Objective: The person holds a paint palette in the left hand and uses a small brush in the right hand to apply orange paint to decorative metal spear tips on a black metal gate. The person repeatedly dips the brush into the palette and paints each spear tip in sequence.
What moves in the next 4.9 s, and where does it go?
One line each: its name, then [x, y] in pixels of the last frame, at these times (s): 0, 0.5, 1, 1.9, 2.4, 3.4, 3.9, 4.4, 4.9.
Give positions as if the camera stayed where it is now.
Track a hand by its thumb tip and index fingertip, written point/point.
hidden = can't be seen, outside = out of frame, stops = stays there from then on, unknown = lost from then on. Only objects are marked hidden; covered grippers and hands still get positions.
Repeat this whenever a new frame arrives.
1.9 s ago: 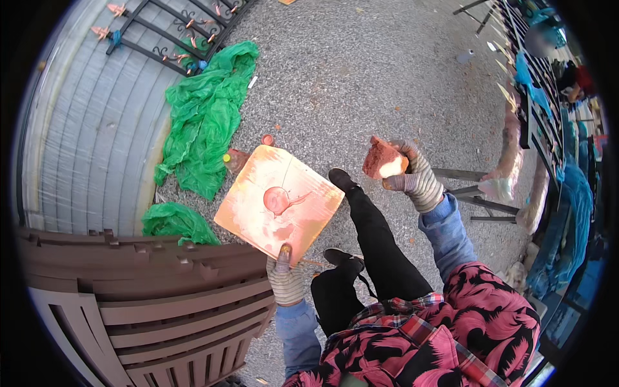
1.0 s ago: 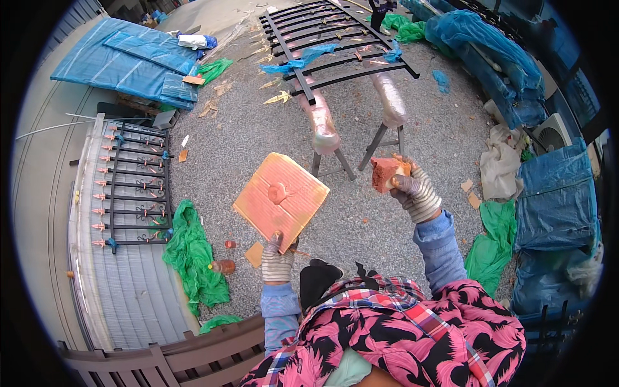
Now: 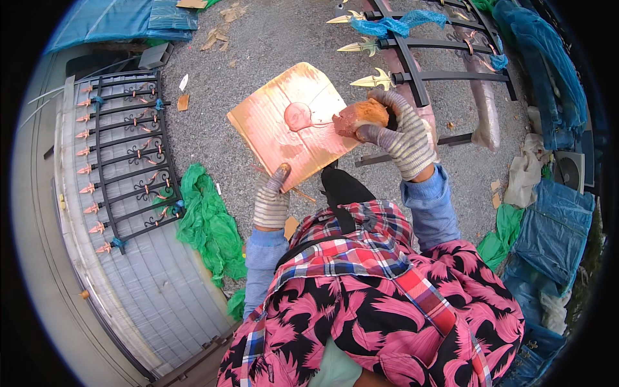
paint-covered cardboard palette: [294, 125] [277, 50] [273, 12] [386, 186] [285, 245] [311, 187] [316, 178] [288, 83] outside
orange painting sponge: [361, 117] [308, 33] [321, 1] [274, 184] [203, 208] [247, 223] [230, 221] [239, 195] [268, 109]
thin paint-stained stick: [301, 193] [256, 92] [232, 36] [222, 155] [227, 229] [255, 231] [255, 231] hidden hidden
left hand: [284, 170]/[283, 159] [266, 80]/[270, 77] [245, 29]/[253, 28] [338, 153]/[349, 161] [271, 210]/[292, 215] [295, 176]/[305, 173] [294, 162]/[308, 161] [249, 65]/[274, 73] outside
right hand: [361, 137]/[368, 101] [316, 44]/[315, 18] outside [261, 196]/[302, 177] [188, 205]/[215, 217] [244, 227]/[248, 227] [225, 223]/[234, 224] [230, 200]/[242, 201] [263, 108]/[279, 121]

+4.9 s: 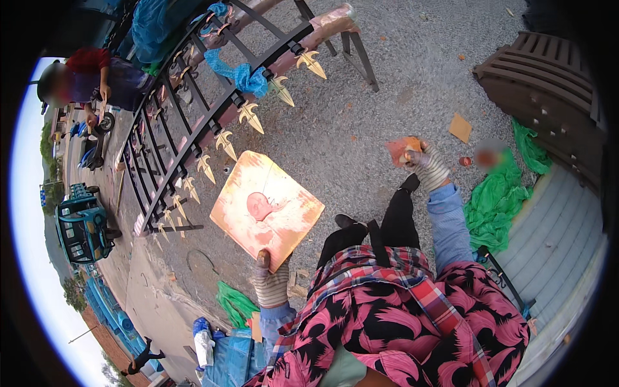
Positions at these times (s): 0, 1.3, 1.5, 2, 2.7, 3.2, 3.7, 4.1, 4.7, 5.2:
paint-covered cardboard palette: [265, 209] [194, 129] [205, 119] [220, 108] [234, 102] [239, 96] [256, 77] [264, 79] [244, 86] [240, 88]
orange painting sponge: [403, 151] [315, 62] [336, 57] [317, 60] [324, 64] [334, 75] [270, 55] [290, 67] [337, 84] [324, 72]
left hand: [262, 258]/[261, 235] [184, 153]/[192, 153] [191, 145]/[198, 142] [201, 133]/[210, 133] [211, 130]/[221, 129] [220, 122]/[228, 120] [244, 104]/[253, 100] [244, 105]/[256, 104] [221, 108]/[230, 110] [218, 109]/[226, 112]
right hand: [408, 152]/[408, 137] [314, 68]/[321, 57] [329, 63]/[337, 60] [317, 65]/[323, 56] [323, 66]/[330, 63] [328, 78]/[334, 73] [270, 65]/[273, 45] [295, 74]/[292, 54] [336, 92]/[344, 85] [325, 74]/[330, 67]

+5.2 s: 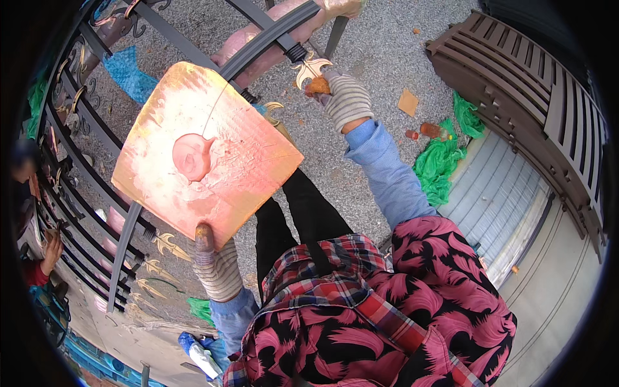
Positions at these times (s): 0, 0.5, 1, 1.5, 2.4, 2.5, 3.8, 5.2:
paint-covered cardboard palette: [204, 155] [198, 156] [191, 164] [194, 161] [196, 163] [195, 164] [202, 170] [195, 176]
orange painting sponge: [316, 87] [311, 63] [295, 71] [326, 62] [338, 42] [336, 45] [306, 79] [349, 37]
left hand: [202, 232]/[191, 201] [196, 237]/[186, 206] [191, 241]/[182, 212] [192, 241]/[181, 209] [194, 241]/[183, 209] [194, 242]/[183, 210] [200, 247]/[190, 216] [197, 252]/[187, 222]
right hand: [318, 91]/[325, 80] [309, 72]/[317, 61] [300, 74]/[305, 62] [325, 69]/[333, 55] [326, 51]/[334, 46] [325, 56]/[333, 51] [307, 90]/[317, 77] [338, 43]/[347, 34]

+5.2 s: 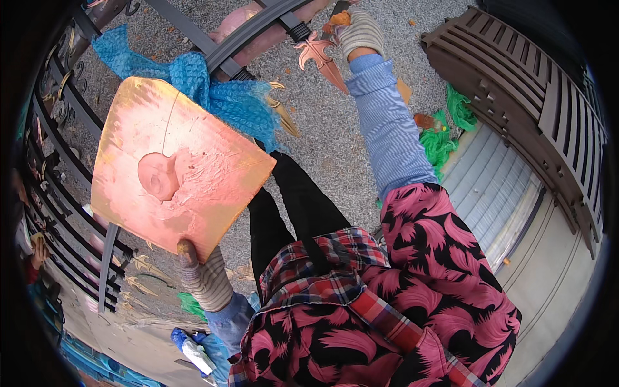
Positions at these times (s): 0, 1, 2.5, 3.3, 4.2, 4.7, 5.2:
paint-covered cardboard palette: [178, 168] [160, 195] [146, 214] [145, 227] [154, 213] [164, 210] [189, 203]
orange painting sponge: [338, 22] [314, 47] [319, 104] [229, 65] [264, 82] [314, 51] [298, 67]
knotted blue bubble wrap strip: [191, 77] [191, 77] [191, 77] [188, 83] [224, 65] stops
left hand: [183, 250]/[172, 218] [173, 269]/[168, 236] [167, 284]/[158, 247] [168, 294]/[157, 257] [169, 284]/[160, 248] [181, 281]/[167, 247] [196, 273]/[184, 238]
right hand: [326, 28]/[336, 19] [314, 59]/[327, 53] [325, 111]/[322, 94] [244, 66]/[218, 56] [271, 81]/[283, 68] [302, 64]/[317, 58] [304, 85]/[319, 78]

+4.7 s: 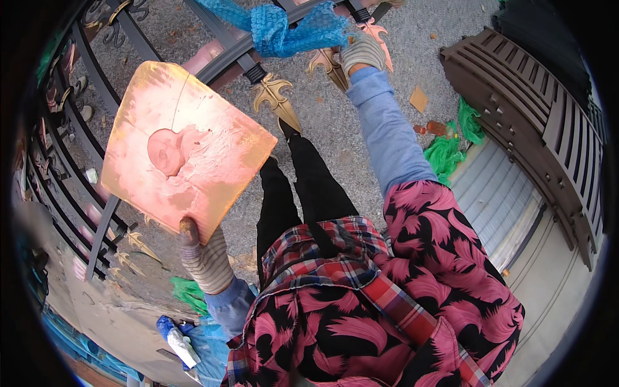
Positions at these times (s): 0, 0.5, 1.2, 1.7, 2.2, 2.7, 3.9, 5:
paint-covered cardboard palette: [185, 151] [212, 149] [257, 149] [252, 147] [234, 157] [224, 160] [203, 176] [205, 169]
orange painting sponge: [346, 42] [331, 53] [323, 128] [335, 119] [323, 58] [322, 59] hidden [323, 26]
left hand: [187, 227]/[177, 195] [205, 221]/[196, 189] [258, 208]/[252, 191] [249, 207]/[247, 186] [236, 216]/[225, 190] [225, 223]/[215, 195] [211, 236]/[200, 207] [214, 234]/[211, 203]
right hand: [334, 51]/[347, 48] [334, 69]/[348, 66] [322, 143]/[331, 107] [337, 138]/[342, 110] [320, 68]/[332, 57] [324, 69]/[333, 65] [353, 22]/[365, 17] [328, 36]/[337, 32]

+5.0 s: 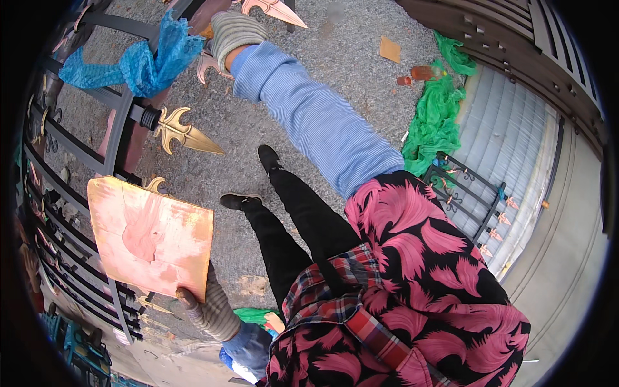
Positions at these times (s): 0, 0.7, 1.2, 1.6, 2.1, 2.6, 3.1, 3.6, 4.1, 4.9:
paint-covered cardboard palette: [152, 237] [146, 242] [154, 241] [152, 250] [155, 260] [152, 270] [153, 266] [152, 275] stops
orange painting sponge: [207, 31] [218, 46] [226, 57] [228, 58] [211, 57] [278, 80] [201, 114] [183, 109] [190, 91] [196, 94]
left hand: [177, 297]/[175, 263] [178, 301]/[174, 267] [179, 303]/[171, 268] [180, 308]/[172, 275] [182, 311]/[175, 280] [177, 315]/[170, 284] [178, 318]/[169, 289] [175, 322]/[169, 295] stops
right hand: [218, 37]/[228, 27] [212, 40]/[222, 30] [243, 70]/[252, 56] [229, 70]/[241, 57] [214, 67]/[225, 57] [283, 89]/[292, 76] [204, 122]/[210, 96] [189, 117]/[191, 99] [199, 92]/[189, 77] [203, 99]/[194, 83]

